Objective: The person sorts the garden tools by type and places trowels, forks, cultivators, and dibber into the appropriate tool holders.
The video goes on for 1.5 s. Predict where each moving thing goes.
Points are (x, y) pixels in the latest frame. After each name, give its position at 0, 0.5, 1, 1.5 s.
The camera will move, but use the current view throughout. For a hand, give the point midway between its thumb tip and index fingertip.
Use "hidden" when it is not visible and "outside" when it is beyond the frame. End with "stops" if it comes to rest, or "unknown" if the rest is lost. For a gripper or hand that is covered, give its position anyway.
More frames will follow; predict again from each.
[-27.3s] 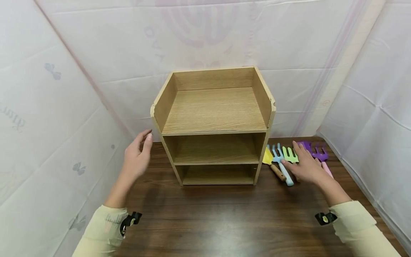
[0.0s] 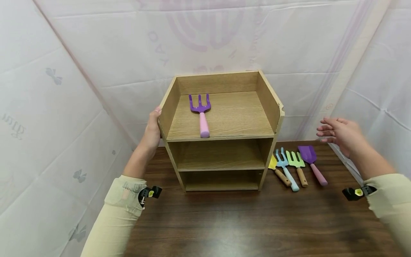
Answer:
right hand: (317, 120) (312, 137) (313, 148) (315, 163)

